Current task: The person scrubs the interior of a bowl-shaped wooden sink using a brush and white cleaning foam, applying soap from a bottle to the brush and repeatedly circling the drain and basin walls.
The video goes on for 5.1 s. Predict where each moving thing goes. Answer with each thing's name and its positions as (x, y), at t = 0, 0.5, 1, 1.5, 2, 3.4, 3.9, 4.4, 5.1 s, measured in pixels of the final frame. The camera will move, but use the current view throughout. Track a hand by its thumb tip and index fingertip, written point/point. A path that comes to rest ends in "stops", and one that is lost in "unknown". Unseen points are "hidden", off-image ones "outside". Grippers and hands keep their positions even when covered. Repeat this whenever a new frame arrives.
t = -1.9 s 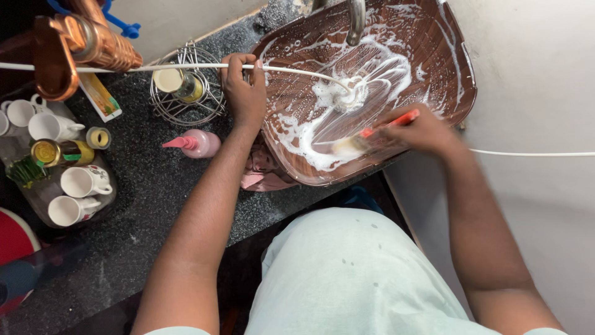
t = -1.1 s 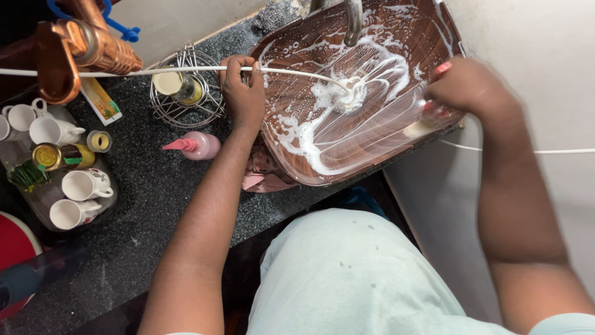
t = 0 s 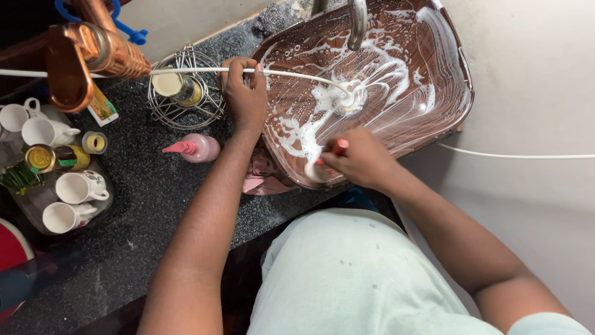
orange-handled scrub brush: (327, 160) (318, 159) (288, 118) (308, 101) (312, 139) (309, 110) (332, 129) (345, 99) (381, 112)
thin white hose: (245, 71) (239, 70) (235, 69) stops
left hand: (259, 69)/(253, 68) (247, 62)/(250, 68) (225, 66)/(244, 61) (228, 66)/(246, 64) (233, 69)/(235, 49) (238, 66)/(238, 54) stops
right hand: (324, 154)/(326, 154) (316, 152)/(321, 157) (290, 117)/(284, 116) (309, 100)/(310, 107) (312, 135)/(315, 139) (315, 116)/(306, 107) (331, 122)/(327, 122) (351, 108)/(348, 105) (387, 120)/(379, 114)

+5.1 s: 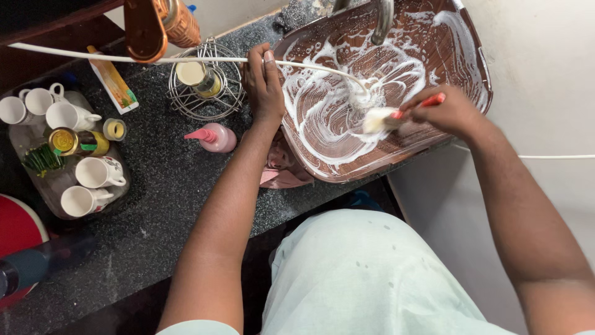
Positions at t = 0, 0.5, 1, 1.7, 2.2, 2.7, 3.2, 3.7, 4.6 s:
orange-handled scrub brush: (403, 113) (424, 100) (354, 68) (331, 53) (348, 43) (330, 67) (430, 21) (406, 28) (384, 50)
left hand: (267, 57)/(268, 48) (269, 58)/(269, 50) (272, 59)/(275, 67) (273, 55)/(268, 72) stops
right hand: (409, 121)/(400, 115) (424, 103)/(419, 101) (359, 72)/(356, 69) (331, 62)/(326, 54) (349, 55)/(345, 47) (332, 87)/(323, 84) (425, 32)/(422, 23) (401, 39)/(399, 34) (391, 61)/(385, 55)

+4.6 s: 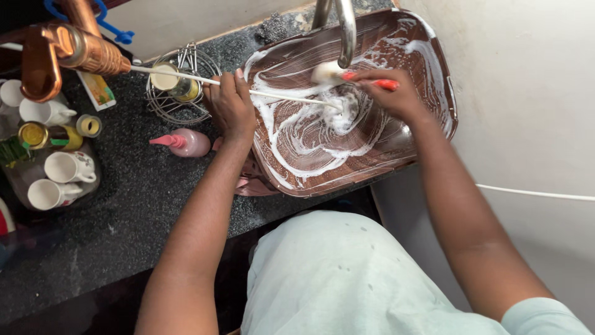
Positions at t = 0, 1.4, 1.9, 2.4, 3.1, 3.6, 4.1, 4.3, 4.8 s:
orange-handled scrub brush: (355, 77) (460, 83) (466, 110) (350, 154) (370, 147) (415, 26) (407, 70) (442, 56) (394, 46)
right hand: (361, 88)/(356, 82) (464, 77)/(461, 78) (473, 102)/(470, 104) (354, 146)/(352, 149) (369, 152)/(370, 148) (429, 7)/(434, 10) (404, 72)/(406, 66) (441, 53)/(442, 49) (394, 59)/(390, 46)

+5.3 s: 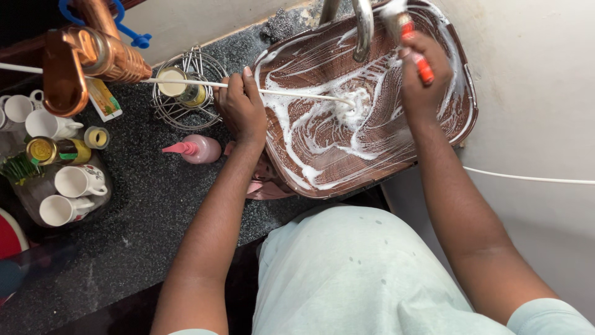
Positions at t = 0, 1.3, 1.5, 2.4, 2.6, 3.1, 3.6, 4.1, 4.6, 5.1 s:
orange-handled scrub brush: (411, 41) (327, 69) (335, 66) (302, 70) (313, 71) (325, 77) (280, 89) (278, 103) (295, 115) (295, 128)
thin white hose: (240, 87) (234, 86) (232, 87) (229, 87) (229, 85) (222, 57) stops
left hand: (246, 71)/(247, 91) (242, 67)/(245, 86) (243, 68)/(246, 88) (234, 71)/(238, 80) (234, 72)/(221, 63) (227, 79)/(214, 71) (230, 75)/(213, 47) (226, 76)/(214, 46) (225, 75)/(214, 53) (235, 72)/(221, 52)
right hand: (410, 55)/(407, 44) (328, 84)/(323, 76) (330, 80)/(325, 73) (308, 81)/(300, 77) (315, 81)/(307, 77) (327, 94)/(323, 88) (285, 103)/(279, 93) (283, 108)/(277, 110) (305, 113)/(296, 118) (304, 127)/(300, 134)

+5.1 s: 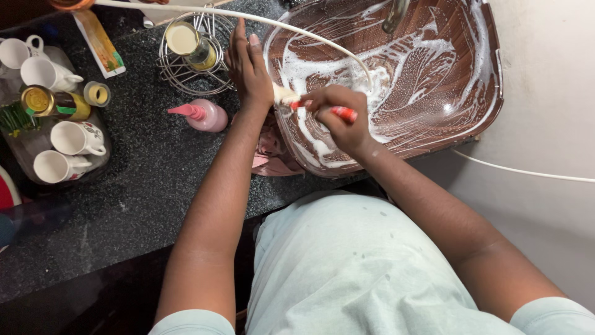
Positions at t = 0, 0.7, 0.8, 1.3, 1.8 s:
orange-handled scrub brush: (313, 106) (327, 117) (317, 123) (331, 144) (337, 148)
right hand: (323, 106)/(317, 113) (336, 115)/(330, 119) (325, 125)/(323, 130) (341, 145)/(339, 148) (350, 154)/(350, 152)

